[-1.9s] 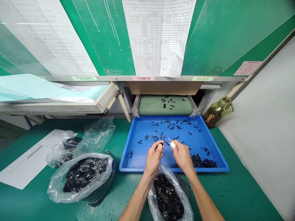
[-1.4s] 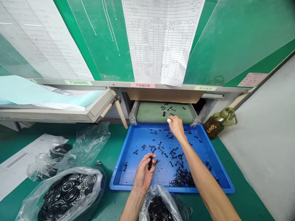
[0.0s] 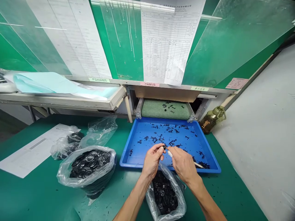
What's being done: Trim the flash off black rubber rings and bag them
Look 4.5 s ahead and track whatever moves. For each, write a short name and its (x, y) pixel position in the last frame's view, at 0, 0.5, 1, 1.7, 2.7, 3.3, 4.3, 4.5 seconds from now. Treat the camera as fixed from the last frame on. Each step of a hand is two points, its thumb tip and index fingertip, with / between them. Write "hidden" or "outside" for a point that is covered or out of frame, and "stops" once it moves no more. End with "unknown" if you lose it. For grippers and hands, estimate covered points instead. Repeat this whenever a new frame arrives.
white-handled trimming knife: (195, 164) (192, 165) (189, 168) hidden hidden hidden hidden (197, 166)
small bunch of black rubber rings: (164, 149) (158, 149) (158, 149) (153, 148) (160, 148) (165, 157) (163, 152) (159, 149)
left hand: (164, 147)/(164, 145) (163, 149)/(164, 146) (162, 148)/(164, 145) (155, 143)/(156, 143) (161, 144)/(163, 143) (166, 154)/(168, 152) (168, 152)/(168, 150) (163, 147)/(164, 145)
right hand: (174, 154)/(167, 150) (172, 154)/(166, 152) (170, 155)/(164, 155) (177, 130)/(173, 130) (167, 149)/(161, 145) (175, 161)/(166, 151) (173, 158)/(168, 162) (179, 150)/(174, 150)

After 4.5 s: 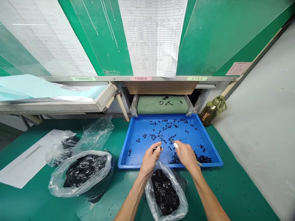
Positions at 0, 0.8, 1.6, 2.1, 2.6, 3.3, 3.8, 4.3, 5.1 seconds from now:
white-handled trimming knife: (198, 163) hidden hidden hidden hidden outside (198, 203) (183, 182) hidden
small bunch of black rubber rings: (157, 149) (146, 147) (163, 157) (126, 180) (98, 190) hidden hidden hidden hidden
black rubber ring: hidden hidden hidden hidden hidden hidden hidden (167, 180) (165, 167)
left hand: (161, 147)/(162, 144) (146, 138)/(149, 140) (161, 155)/(160, 161) (127, 169)/(131, 172) (103, 177)/(109, 172) (165, 191)/(170, 185) (170, 193)/(176, 192) (165, 177)/(164, 173) (162, 164)/(165, 166)
right hand: (179, 148)/(173, 148) (162, 107)/(159, 108) (168, 161)/(160, 154) (183, 174)/(178, 163) (192, 197)/(187, 190) (197, 193)/(195, 191) (185, 184)/(181, 178) (173, 181)/(171, 180) (170, 170)/(162, 167)

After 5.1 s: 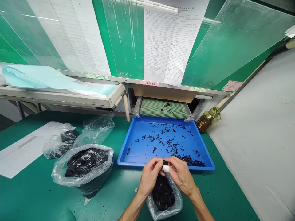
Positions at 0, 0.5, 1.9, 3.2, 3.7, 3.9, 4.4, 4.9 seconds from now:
white-handled trimming knife: hidden hidden (188, 178) (194, 208) (188, 204) (193, 215) (187, 209) hidden
black rubber ring: (165, 164) (157, 145) (165, 176) (176, 191) (172, 186) (153, 185) (75, 174) hidden
left hand: (163, 161)/(165, 163) (155, 143)/(156, 145) (161, 175)/(164, 170) (174, 189)/(173, 183) (173, 184)/(171, 179) (150, 180)/(150, 176) (94, 165)/(96, 159) (173, 172)/(175, 170)
right hand: (170, 167)/(163, 164) (162, 139)/(159, 142) (170, 178)/(167, 176) (181, 193)/(178, 198) (179, 191)/(175, 190) (184, 195)/(181, 184) (178, 191)/(177, 184) (176, 176)/(171, 169)

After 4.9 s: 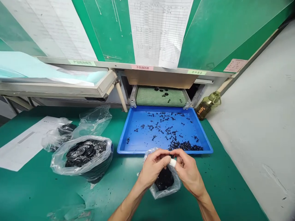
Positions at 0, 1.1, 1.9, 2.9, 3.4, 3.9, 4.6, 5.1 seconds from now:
white-handled trimming knife: hidden (180, 146) (180, 149) (181, 145) (198, 174) (205, 187) (216, 208) (212, 198)
black rubber ring: hidden (156, 139) (156, 140) (157, 146) (167, 171) (129, 169) hidden hidden
left hand: (170, 157)/(172, 155) (156, 140)/(158, 137) (159, 140)/(159, 139) (158, 147)/(160, 145) (167, 172)/(171, 168) (132, 169)/(135, 161) (87, 168)/(96, 158) (141, 163)/(140, 171)
right hand: (174, 161)/(169, 154) (167, 145)/(159, 141) (164, 144)/(158, 143) (185, 149)/(179, 145) (201, 178)/(195, 171) unknown

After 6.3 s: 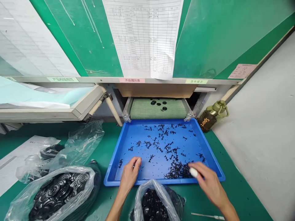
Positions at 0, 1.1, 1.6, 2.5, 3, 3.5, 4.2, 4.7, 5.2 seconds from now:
stack of black rubber rings: hidden hidden (147, 166) (146, 158) (141, 158) (146, 161) (140, 157) (144, 158) (146, 156)
left hand: (140, 160)/(141, 164) (136, 160)/(144, 161) (144, 160)/(147, 163) (143, 155)/(146, 155) (138, 151)/(143, 154) (144, 154)/(146, 158) (137, 152)/(141, 150) (140, 153)/(145, 152) (143, 154)/(147, 156)
right hand: (194, 170)/(187, 165) (144, 167)/(140, 163) (150, 168)/(145, 165) (168, 108)/(165, 105) (156, 130)/(151, 131) (151, 158)/(146, 156) (160, 119)/(155, 117) (162, 108)/(159, 107) (149, 154)/(148, 151)

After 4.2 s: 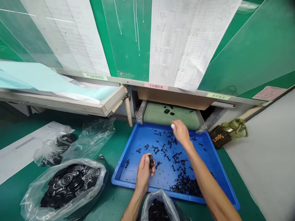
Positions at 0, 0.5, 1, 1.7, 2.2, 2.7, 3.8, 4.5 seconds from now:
stack of black rubber rings: (151, 161) (154, 163) (157, 162) (152, 161) (152, 164) (155, 166) (153, 165) (158, 163)
left hand: (149, 156)/(152, 154) (152, 158)/(155, 157) (155, 159)/(158, 162) (151, 157)/(154, 161) (151, 157)/(152, 158) (156, 159)/(158, 162) (153, 156)/(153, 162) (158, 159)/(157, 163)
right hand: (175, 126)/(170, 124) (178, 116)/(174, 114) (161, 160)/(159, 157) (170, 135)/(164, 133) (171, 113)/(169, 113) (159, 164)/(154, 161) (168, 112)/(166, 111) (159, 163)/(156, 157)

